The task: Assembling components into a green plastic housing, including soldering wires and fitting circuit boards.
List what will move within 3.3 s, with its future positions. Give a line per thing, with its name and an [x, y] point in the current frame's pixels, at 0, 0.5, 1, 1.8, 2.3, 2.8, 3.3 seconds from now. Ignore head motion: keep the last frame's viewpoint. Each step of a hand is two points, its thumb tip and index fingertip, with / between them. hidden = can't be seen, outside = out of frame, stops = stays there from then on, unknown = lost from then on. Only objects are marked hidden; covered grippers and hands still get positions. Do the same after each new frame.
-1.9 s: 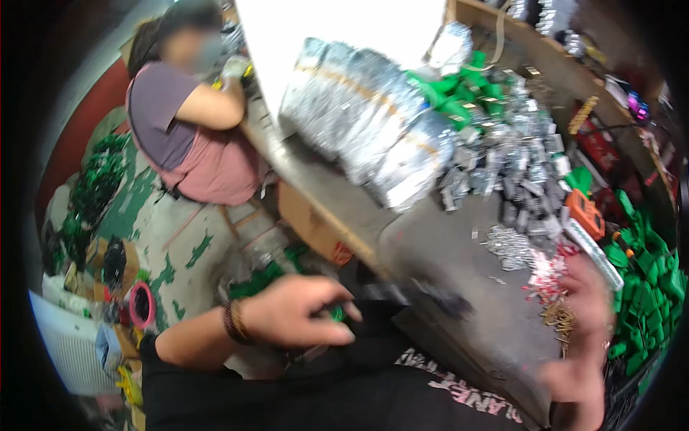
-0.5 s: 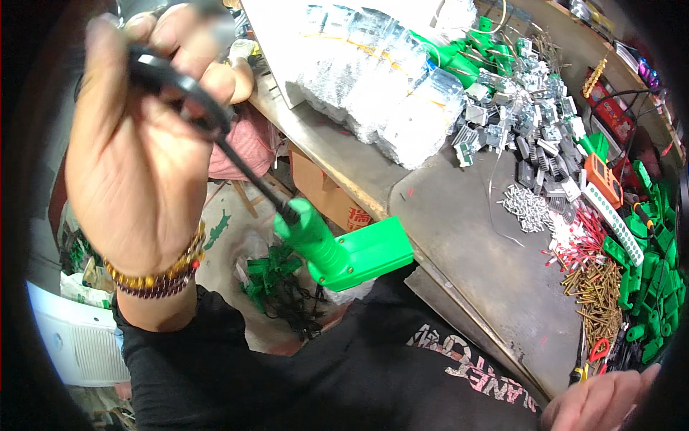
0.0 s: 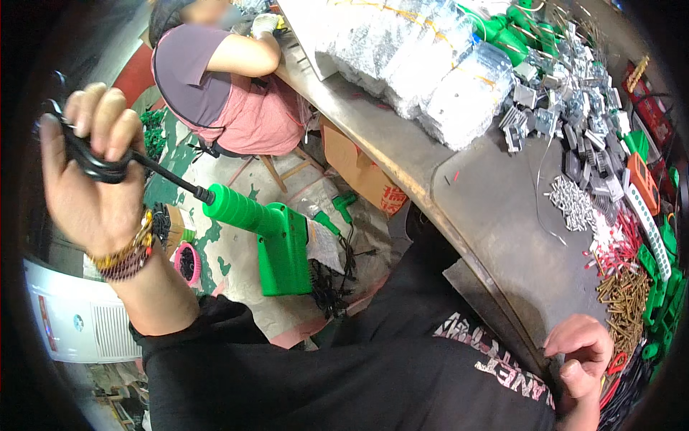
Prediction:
assembled green tool with black cord: [269, 235] [261, 218] [315, 235] hidden hidden hidden hidden
bubble-wrapped metal heating plate: [469, 97] [469, 97] [469, 97] [462, 98] [521, 281] [528, 281] [549, 283]
left hand: [65, 116]/[84, 133] [213, 204]/[229, 208] [351, 297]/[350, 286] [469, 106]/[458, 86] [495, 296]/[527, 285] [541, 335]/[550, 324] [573, 337]/[572, 334]
right hand: [561, 370]/[563, 348] [545, 336]/[549, 329] [660, 320]/[670, 280] [637, 335]/[661, 312] [650, 290]/[655, 286] [659, 320]/[660, 318] [627, 343]/[627, 338]

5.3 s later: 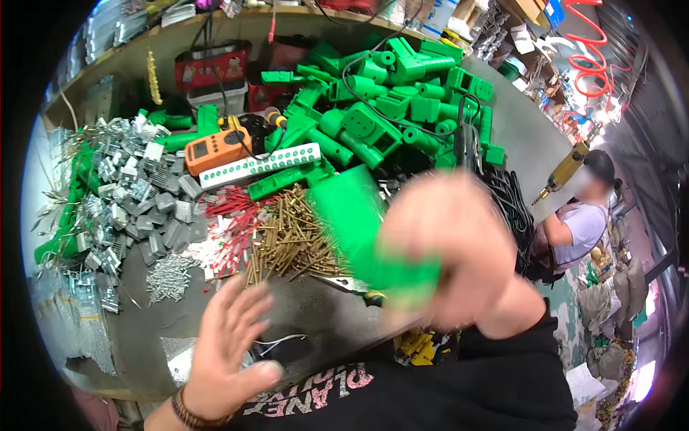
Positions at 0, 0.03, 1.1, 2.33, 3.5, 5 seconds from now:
green plastic housing half: [361, 239] [315, 269] [66, 228] [139, 361] hidden [238, 335]
red-handled scissors: [387, 252] [387, 252] [396, 251] [423, 261] [426, 230] [426, 230]
long brass screws: hidden hidden hidden hidden [390, 243] [256, 351]
left hand: [275, 364]/[249, 305] [285, 351]/[260, 289] [51, 258]/[71, 227] [122, 379]/[106, 333] unknown
right hand: [405, 228]/[406, 168] [395, 323]/[382, 261] [409, 253]/[418, 235] [412, 252]/[439, 244] [391, 245]/[399, 247] [277, 363]/[282, 355]

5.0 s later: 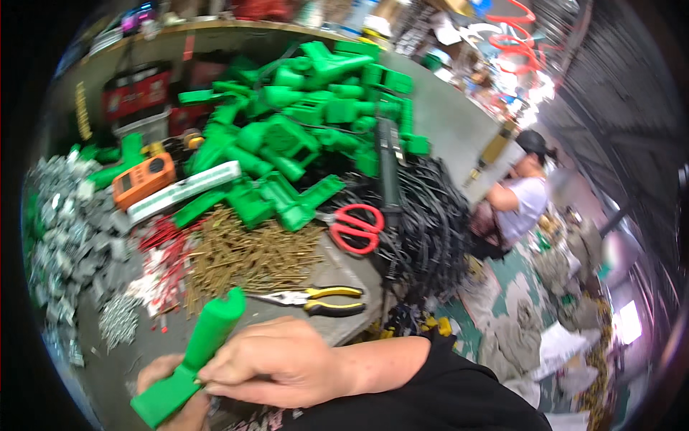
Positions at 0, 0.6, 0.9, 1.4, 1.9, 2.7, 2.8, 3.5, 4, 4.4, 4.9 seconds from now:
green plastic housing half: [188, 366] [175, 365] [220, 331] [233, 349] [234, 351] [238, 352] [243, 349] [235, 351] [236, 352] [234, 351] [221, 352]
black plastic collar ring: hidden hidden hidden [219, 377] hidden hidden hidden hidden hidden hidden [203, 372]
dark electric screwdriver: [389, 172] [389, 172] [389, 172] [389, 172] [385, 152] [366, 285] [354, 301] [336, 313] [335, 319] [336, 322] [357, 320]
left hand: [203, 391]/[165, 351] [188, 397]/[172, 351] [235, 393]/[206, 362] [242, 397]/[201, 351] [264, 384]/[227, 350] [259, 374]/[234, 342] [263, 370]/[240, 341] [255, 372]/[234, 347] [253, 371]/[235, 348] [252, 372]/[234, 347] [232, 371]/[185, 317]
right hand: [223, 390]/[224, 380] [247, 373]/[219, 367] [283, 338]/[252, 331] [281, 350]/[250, 343] [377, 179]/[401, 150] [400, 253]/[371, 235] [395, 274]/[375, 247] [373, 306]/[364, 267] [376, 319]/[362, 282] [382, 327]/[363, 278] [415, 323]/[407, 287]

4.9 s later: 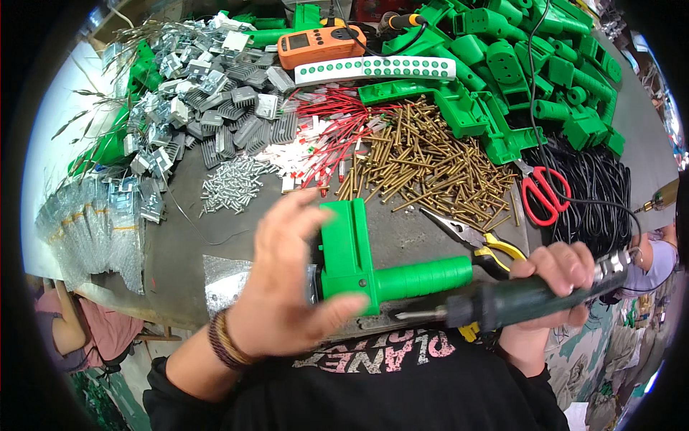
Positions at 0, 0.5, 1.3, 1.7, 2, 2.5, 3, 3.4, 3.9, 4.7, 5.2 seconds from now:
bubble-wrapped metal heating plate: [245, 287] [268, 293] [268, 290] [239, 289] [277, 278] [295, 256] [295, 256] [295, 256] [295, 256] [295, 256] [286, 271]
green plastic housing half: [357, 269] [352, 266] [349, 264] [353, 240] [372, 256] [368, 268] [368, 268] [368, 268] [368, 268] [368, 268] [364, 249]
black plastic collar ring: [319, 286] [321, 297] [310, 281] [318, 266] [322, 257] [298, 265] [298, 265] [298, 265] [298, 265] [298, 265] [320, 255]
dark electric screwdriver: [527, 296] [518, 257] [510, 243] [573, 272] [575, 139] [563, 153] [548, 170] [533, 185] stops
white sheet of green stickers: [375, 69] [375, 69] [375, 69] [375, 69] [375, 69] [369, 76] [396, 152] [315, 278] [269, 283] [267, 297] [192, 175]
left hand: [353, 295]/[331, 210] [333, 284]/[321, 195] [335, 323]/[324, 195] [341, 305]/[346, 248] [347, 319]/[379, 308] [313, 318]/[316, 305] [344, 288]/[326, 227] [265, 306]/[274, 270] [301, 310]/[297, 279] [318, 308]/[296, 289] [312, 298]/[296, 232]
right hand: [579, 330]/[590, 286] [560, 280]/[565, 213] [554, 254]/[550, 208] [627, 309]/[625, 247] [570, 146]/[586, 124] [421, 91]/[419, 76] [396, 252]/[390, 199] [368, 284]/[329, 238] [346, 307]/[341, 281] [350, 305]/[361, 298] [399, 323]/[391, 315]

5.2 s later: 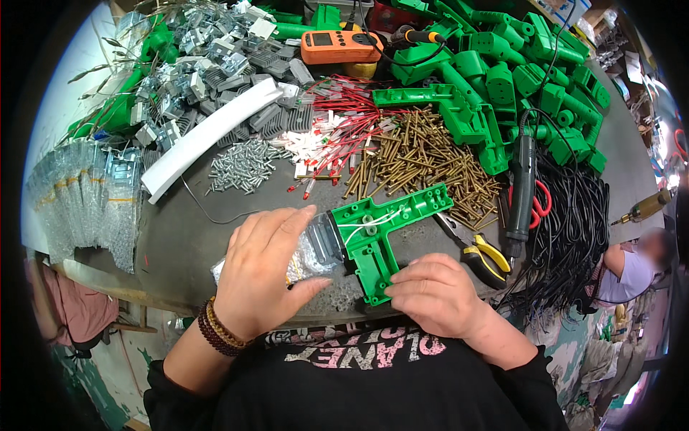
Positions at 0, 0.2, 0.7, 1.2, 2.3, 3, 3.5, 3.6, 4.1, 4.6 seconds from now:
bubble-wrapped metal heating plate: [289, 256] [283, 260] [238, 262] [241, 270] [240, 263] [240, 272] [235, 273] stops
green plastic housing half: [375, 235] [371, 243] [345, 259] [350, 258] [333, 284] [352, 282] [341, 266] [340, 264] [343, 262] [341, 258]
red-wired indicator light: hidden hidden [373, 125] [411, 88] [337, 192] [343, 198] [336, 206] stops
red-wired indicator light: hidden hidden hidden hidden hidden hidden hidden hidden [355, 158] [359, 171]
left hand: [318, 282]/[311, 214] [308, 277]/[307, 215] [329, 281]/[313, 261] [326, 264]/[314, 253] [333, 227]/[311, 235] [328, 236]/[309, 244] [328, 243]/[313, 242] [325, 243]/[312, 240] stops
right hand: [400, 309]/[395, 298] [393, 311]/[383, 291] [391, 145]/[388, 134] [417, 112]/[405, 99] [368, 251]/[364, 238] [352, 259]/[362, 244] [368, 158]/[363, 150] [364, 161]/[360, 152] [371, 159]/[373, 151] [399, 170]/[397, 162]

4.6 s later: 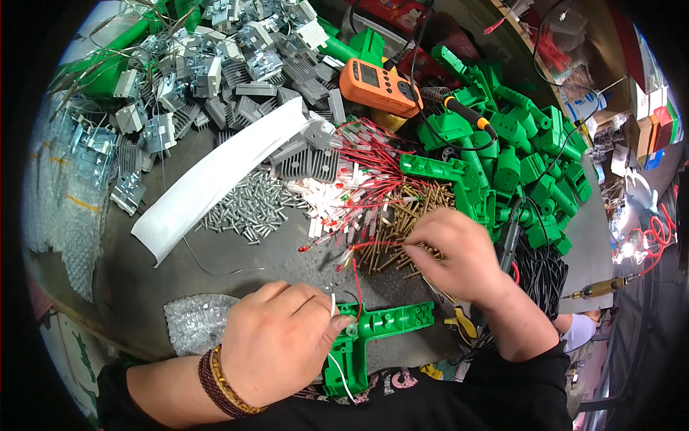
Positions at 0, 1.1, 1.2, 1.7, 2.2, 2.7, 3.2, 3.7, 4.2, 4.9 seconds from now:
bubble-wrapped metal heating plate: [213, 323] [216, 321] [214, 321] [217, 322] [217, 322] [210, 323] [216, 321] [204, 315] [230, 322] [230, 322]
green plastic housing half: [357, 336] [353, 343] [350, 342] [345, 360] [354, 349] [353, 349] [352, 344] [348, 339] [352, 339] [346, 343]
red-wired indicator light: [356, 287] [356, 287] [356, 287] [356, 287] [356, 287] [356, 287] [356, 287] [356, 287] [346, 302] [331, 324]
red-wired indicator light: [377, 245] [401, 319] [388, 324] [395, 339] [401, 351] [389, 355] [388, 357] [388, 357] [388, 357] hidden
left hand: [338, 323]/[327, 314] [342, 319]/[324, 314] [343, 318]/[324, 314] [345, 319]/[325, 315] [346, 317]/[325, 315] [345, 316]/[325, 313] [349, 310]/[340, 303] [341, 314]/[334, 305] [351, 350]/[365, 339] [281, 307]/[285, 318]
right hand: [412, 249]/[414, 241] [419, 295]/[418, 287] [411, 314]/[408, 308] [386, 342]/[382, 337] [368, 321]/[370, 289] [354, 333]/[347, 297] [392, 347]/[377, 343] [388, 318]/[391, 312] [387, 316]/[393, 311] [334, 325]/[340, 317]

